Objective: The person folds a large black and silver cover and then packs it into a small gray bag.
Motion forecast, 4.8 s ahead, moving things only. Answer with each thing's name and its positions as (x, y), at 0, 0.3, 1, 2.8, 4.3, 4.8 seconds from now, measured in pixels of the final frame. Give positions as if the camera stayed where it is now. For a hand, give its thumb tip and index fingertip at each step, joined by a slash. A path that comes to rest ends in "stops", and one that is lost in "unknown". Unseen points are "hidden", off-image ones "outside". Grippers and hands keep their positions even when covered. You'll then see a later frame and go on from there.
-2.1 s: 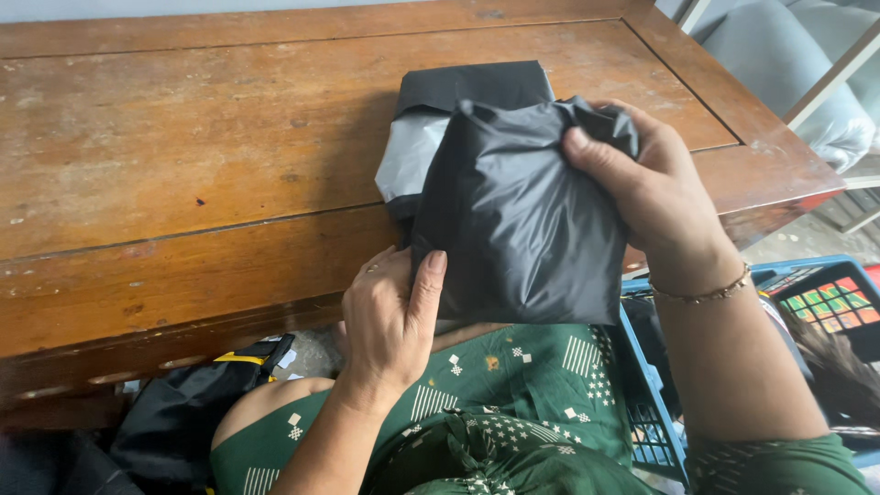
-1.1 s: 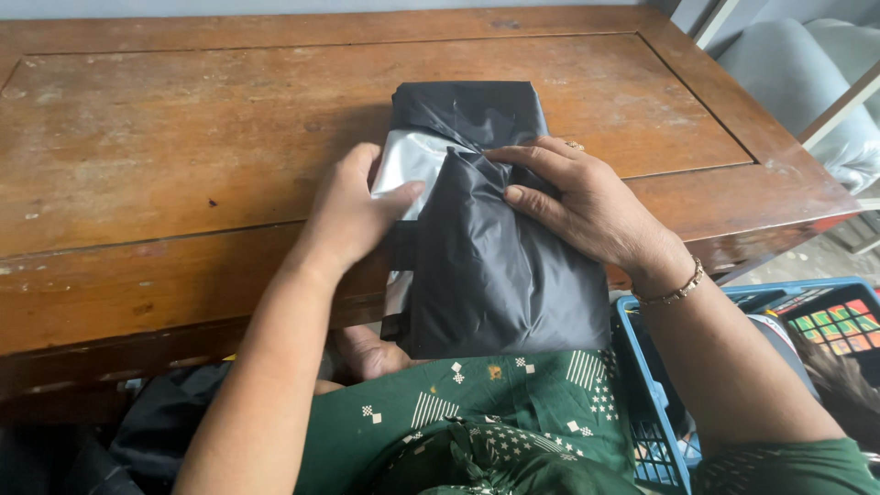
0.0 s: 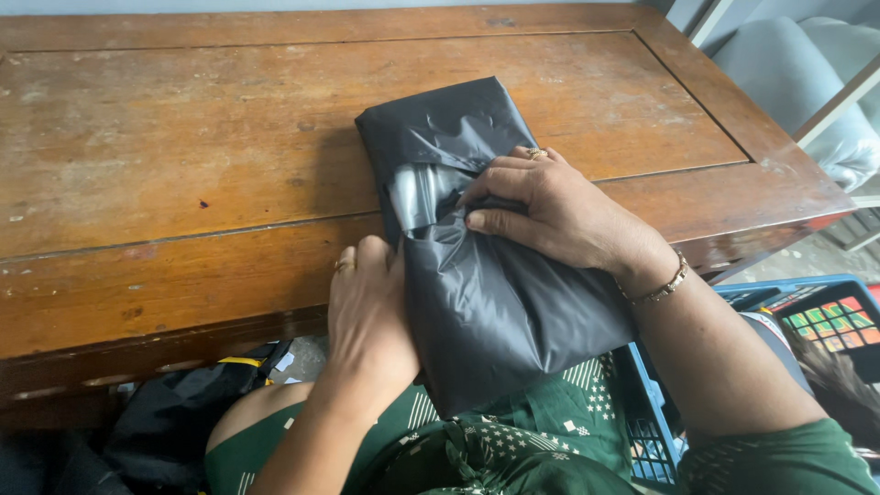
folded black and silver cover: (481, 241) (485, 239) (487, 242) (530, 233) (511, 168) (517, 171)
left hand: (434, 284)/(414, 268) (412, 249)/(395, 186) (457, 241)/(445, 214) (470, 290)/(479, 221) (447, 154)/(444, 214) (468, 135)/(396, 155)
right hand: (470, 231)/(464, 221) (466, 228)/(468, 225) (464, 225)/(463, 226) (739, 274)/(630, 233) (495, 125)/(479, 119) (485, 154)/(494, 115)

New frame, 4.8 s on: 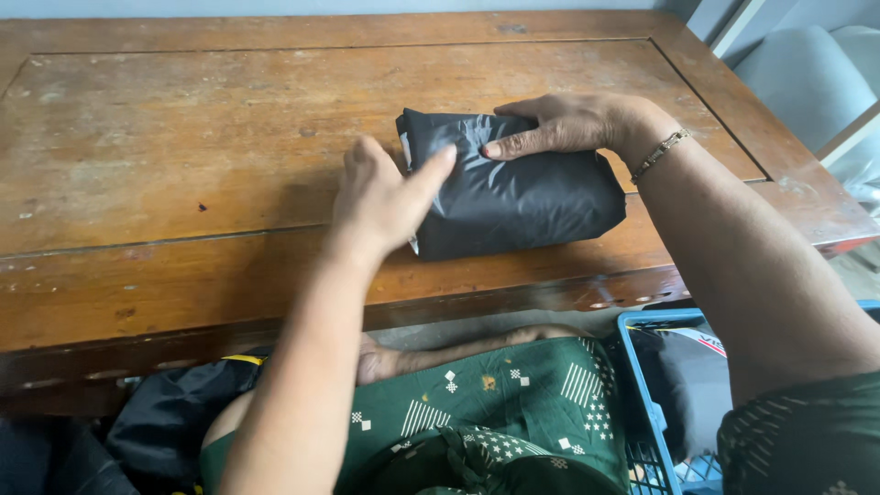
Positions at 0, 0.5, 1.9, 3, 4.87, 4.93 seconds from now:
folded black and silver cover: (512, 186) (500, 158) (435, 248) (392, 244) (445, 187) (435, 187)
left hand: (458, 149)/(391, 166) (473, 210)/(450, 82) (425, 340)/(441, 285) (313, 137)/(327, 161) (32, 254)/(26, 314) outside
right hand: (477, 169)/(493, 126) (509, 219)/(569, 95) (492, 316)/(459, 273) (274, 160)/(311, 138) (426, 142)/(426, 132) (396, 181)/(386, 175)

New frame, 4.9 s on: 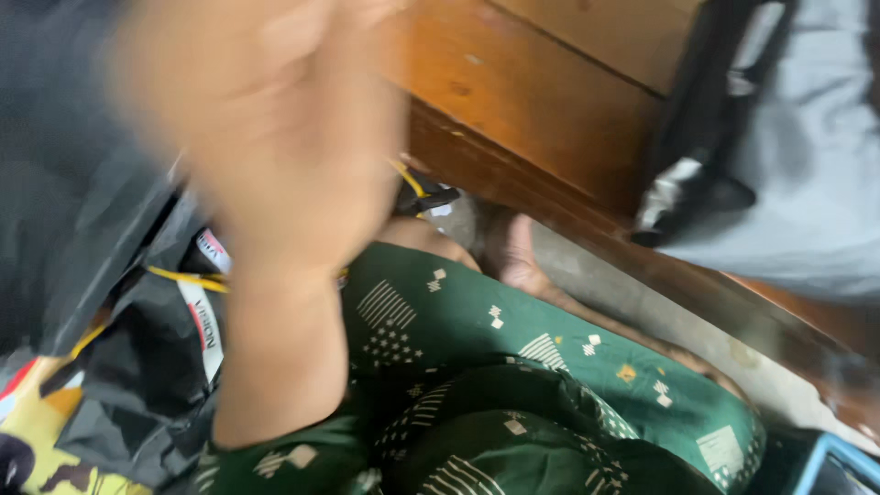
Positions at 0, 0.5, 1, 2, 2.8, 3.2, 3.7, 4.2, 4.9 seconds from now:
folded black and silver cover: (777, 151) (745, 174) (701, 205) outside (868, 170) (829, 183) (822, 169) (818, 180) outside
small gray VISION bag with yellow zipper: (195, 237) (237, 220) (243, 209) outside outside outside outside outside outside
left hand: outside/(432, 47) (279, 285)/(259, 257) (255, 262)/(251, 258) outside outside/(814, 4) outside (690, 123)/(662, 77) (829, 65)/(840, 85) (612, 63)/(554, 42)
right hand: (732, 111)/(730, 97) (516, 173)/(492, 163) (507, 166)/(501, 154) outside (841, 51)/(879, 91) (873, 33)/(831, 20) (858, 19)/outside (844, 19)/outside outside

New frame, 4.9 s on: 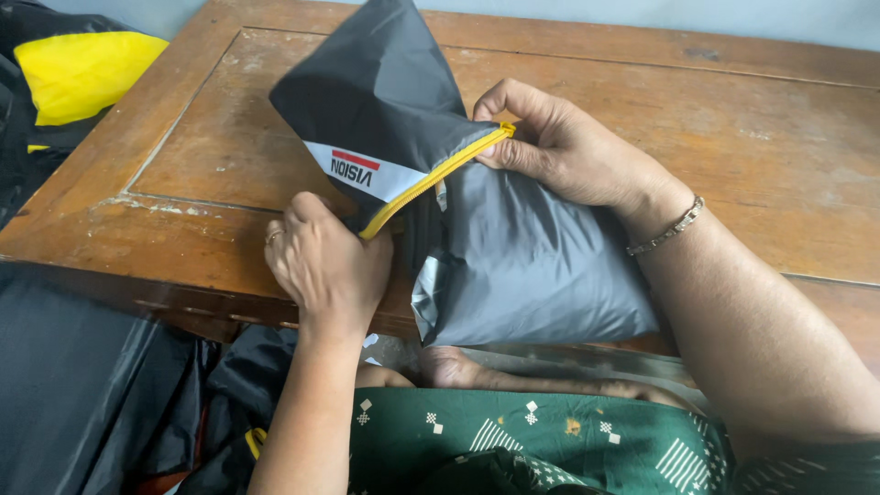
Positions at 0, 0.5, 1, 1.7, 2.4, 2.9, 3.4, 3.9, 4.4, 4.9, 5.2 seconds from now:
folded black and silver cover: (529, 250) (514, 219) (509, 217) (501, 205) (509, 195) (528, 205) (533, 218) stops
small gray VISION bag with yellow zipper: (378, 110) (385, 104) (390, 130) (400, 116) (409, 108) (408, 115) (402, 128) (403, 127) (404, 123) (404, 125) (391, 120)
left hand: (373, 223)/(325, 227) (410, 224)/(375, 210) (403, 226)/(388, 203) (408, 210)/(400, 208) (432, 176)/(404, 158) (444, 200)/(431, 200) (436, 219)/(423, 231) (435, 206)/(426, 199) (441, 179)/(400, 208) (452, 197)/(420, 232) (450, 207)/(426, 232)
right hand: (485, 161)/(485, 143) (506, 112)/(510, 96) (498, 114)/(486, 101) (511, 100)/(501, 87) (526, 92)/(521, 85) (497, 135)/(517, 95) (496, 164)/(510, 107) (494, 170)/(509, 108) (489, 175)/(504, 107) stops

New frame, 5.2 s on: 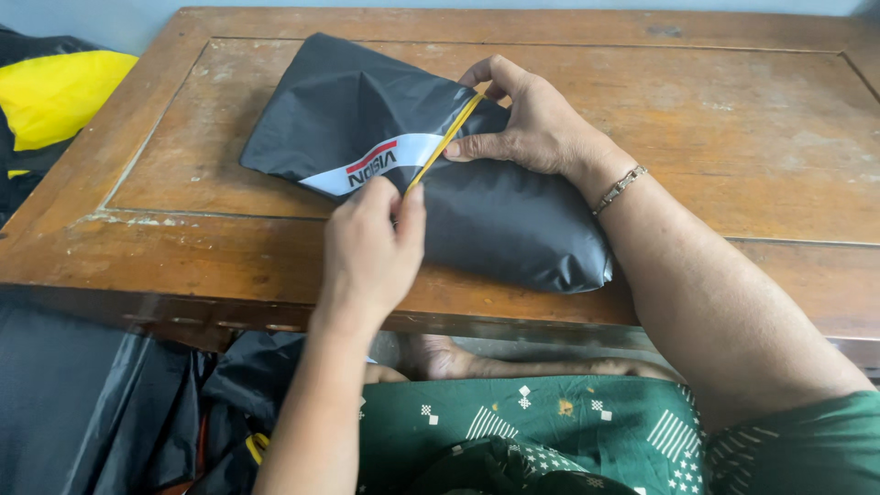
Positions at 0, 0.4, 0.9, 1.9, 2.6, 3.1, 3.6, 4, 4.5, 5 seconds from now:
folded black and silver cover: (502, 209) (504, 201) (514, 198) (537, 196) (509, 199) (486, 198) (483, 205) (484, 214) (492, 219) (495, 230)
small gray VISION bag with yellow zipper: (352, 118) (373, 129) (374, 135) (375, 134) (375, 131) (370, 118) (364, 133) (345, 148) (349, 147) (344, 162)
left hand: (417, 199)/(396, 226) (399, 252)/(394, 208) (410, 251)/(403, 203) (437, 221)/(412, 200) (395, 222)/(382, 210) (353, 200)/(348, 195) (362, 202)/(357, 201) (386, 214)/(368, 230) (383, 204)/(371, 224) (396, 201)/(387, 245)
right hand: (452, 166)/(464, 103) (468, 143)/(477, 95) (478, 136)/(479, 98) (500, 124)/(483, 97) (479, 134)/(475, 90) (461, 131)/(466, 86) (451, 138)/(457, 92) (442, 154)/(446, 107) (447, 164)/(450, 111) (443, 179)/(443, 119)

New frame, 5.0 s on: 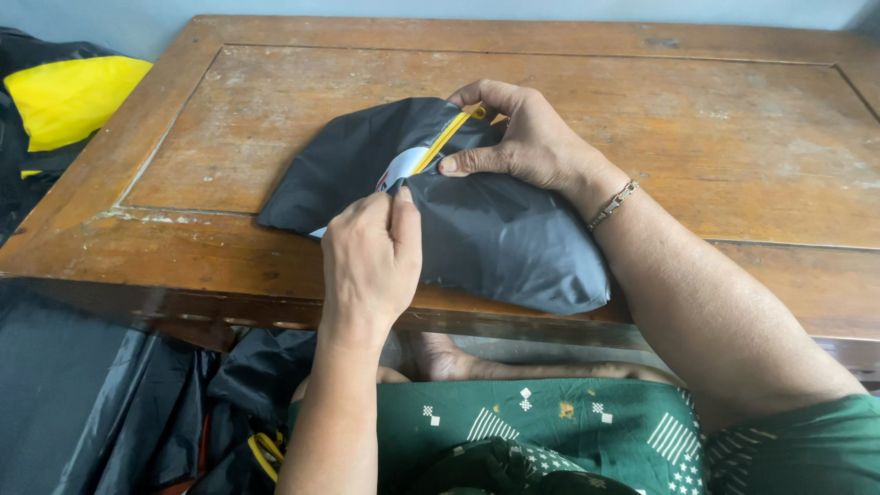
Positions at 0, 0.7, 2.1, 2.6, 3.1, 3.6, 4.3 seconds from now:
folded black and silver cover: (498, 230) (499, 230) (496, 218) (505, 212) (518, 202) (512, 187) (503, 198)
small gray VISION bag with yellow zipper: (355, 162) (356, 158) (380, 129) (387, 132) (358, 113) (417, 95) (413, 119)
left hand: (404, 200)/(395, 242) (400, 207)/(388, 234) (361, 249)/(373, 267) (380, 251)/(400, 247) (406, 204)/(397, 197) (388, 186)/(386, 162) (400, 214)/(398, 197)
right hand: (448, 180)/(449, 123) (445, 183)/(447, 122) (459, 150)/(471, 105) (472, 149)/(477, 110) (483, 127)/(485, 97) (491, 103)/(496, 69) (478, 125)/(483, 92)

